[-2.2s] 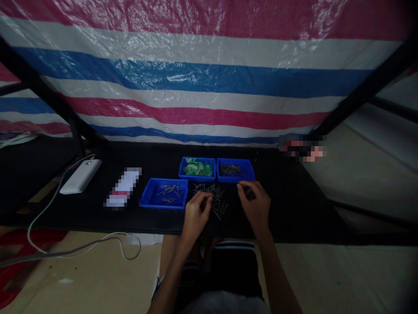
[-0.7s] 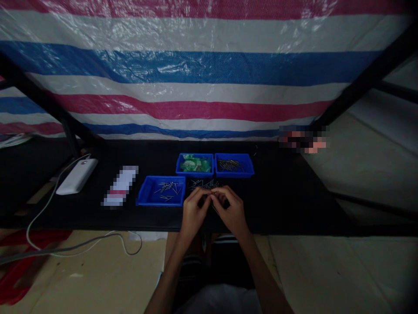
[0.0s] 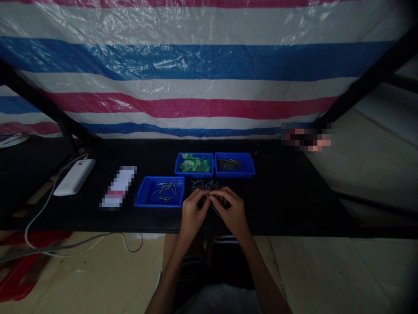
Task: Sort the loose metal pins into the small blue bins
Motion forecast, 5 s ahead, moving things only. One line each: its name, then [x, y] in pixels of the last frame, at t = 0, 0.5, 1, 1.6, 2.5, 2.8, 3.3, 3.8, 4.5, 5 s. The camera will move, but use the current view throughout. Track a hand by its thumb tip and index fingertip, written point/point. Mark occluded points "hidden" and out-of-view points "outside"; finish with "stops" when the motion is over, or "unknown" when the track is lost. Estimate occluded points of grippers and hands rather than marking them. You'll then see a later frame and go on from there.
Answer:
thin metal pin: [209, 194] [209, 196] [209, 195] [209, 195] [209, 196] [209, 196] [209, 196] [210, 196] [235, 169] hidden
right hand: [213, 197]/[209, 195] [213, 197]/[209, 195] [213, 197]/[209, 196] [213, 198]/[209, 195] [213, 197]/[210, 197] [213, 197]/[211, 197] [212, 198]/[209, 196] [213, 198]/[210, 196] [235, 172]/[235, 171] [221, 193]/[218, 189]

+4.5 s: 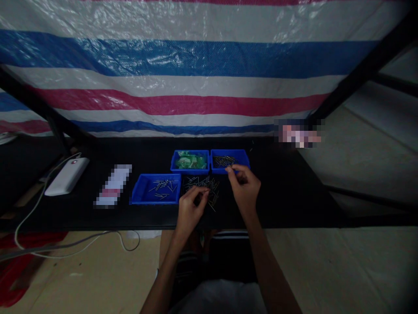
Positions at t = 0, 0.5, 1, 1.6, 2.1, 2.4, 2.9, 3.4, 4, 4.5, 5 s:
right hand: [230, 168]/[230, 167] [216, 189]/[214, 186] [218, 188]/[216, 190] [211, 194]/[208, 192] stops

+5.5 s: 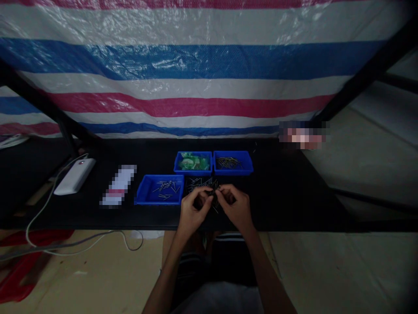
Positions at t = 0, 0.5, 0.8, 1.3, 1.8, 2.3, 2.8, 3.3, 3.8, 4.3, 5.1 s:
thin metal pin: [215, 192] [231, 170] hidden hidden hidden hidden hidden hidden hidden hidden hidden
thin metal pin: hidden hidden hidden [219, 193] [208, 194] stops
left hand: [211, 196]/[212, 191] [211, 196]/[214, 201] [212, 196]/[214, 201] [214, 197]/[218, 191] [209, 194]/[213, 193] [211, 195]/[217, 190] stops
right hand: [218, 191]/[218, 193] [234, 172]/[236, 173] [227, 192]/[225, 189] [224, 191]/[223, 193] [211, 196]/[210, 194] stops

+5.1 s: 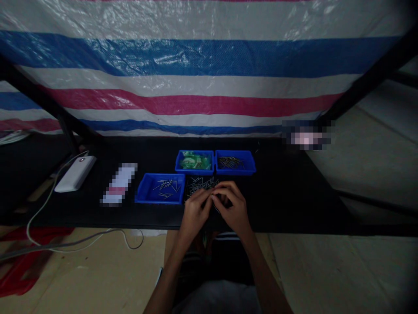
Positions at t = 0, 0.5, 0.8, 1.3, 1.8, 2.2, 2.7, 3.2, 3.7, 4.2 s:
thin metal pin: [212, 194] [235, 156] hidden hidden hidden hidden hidden hidden hidden hidden
thin metal pin: hidden hidden hidden [217, 207] [217, 207] [218, 202] [215, 195] stops
right hand: [215, 196]/[212, 194] [239, 160]/[239, 156] [227, 186]/[225, 183] [222, 212]/[220, 203] [219, 208]/[220, 209] [222, 203]/[220, 205] [215, 196]/[211, 194] [214, 196]/[205, 194] [215, 195]/[211, 194] [215, 196]/[212, 194]

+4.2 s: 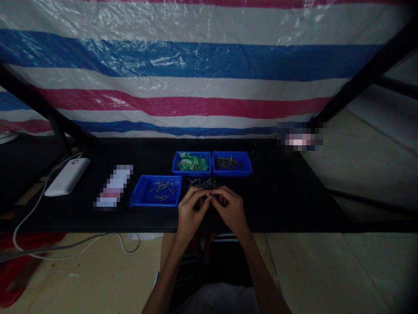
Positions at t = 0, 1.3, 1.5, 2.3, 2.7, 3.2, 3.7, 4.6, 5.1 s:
thin metal pin: [210, 195] [211, 196] [211, 195] [211, 196] [212, 195] [232, 161] hidden hidden hidden
thin metal pin: hidden hidden hidden hidden hidden hidden hidden [219, 200] [211, 195]
right hand: [212, 197]/[209, 195] [213, 197]/[209, 196] [213, 198]/[209, 196] [213, 198]/[209, 196] [213, 197]/[210, 197] [235, 165]/[235, 166] [223, 199]/[220, 195] [222, 200]/[220, 200] [213, 198]/[212, 199]

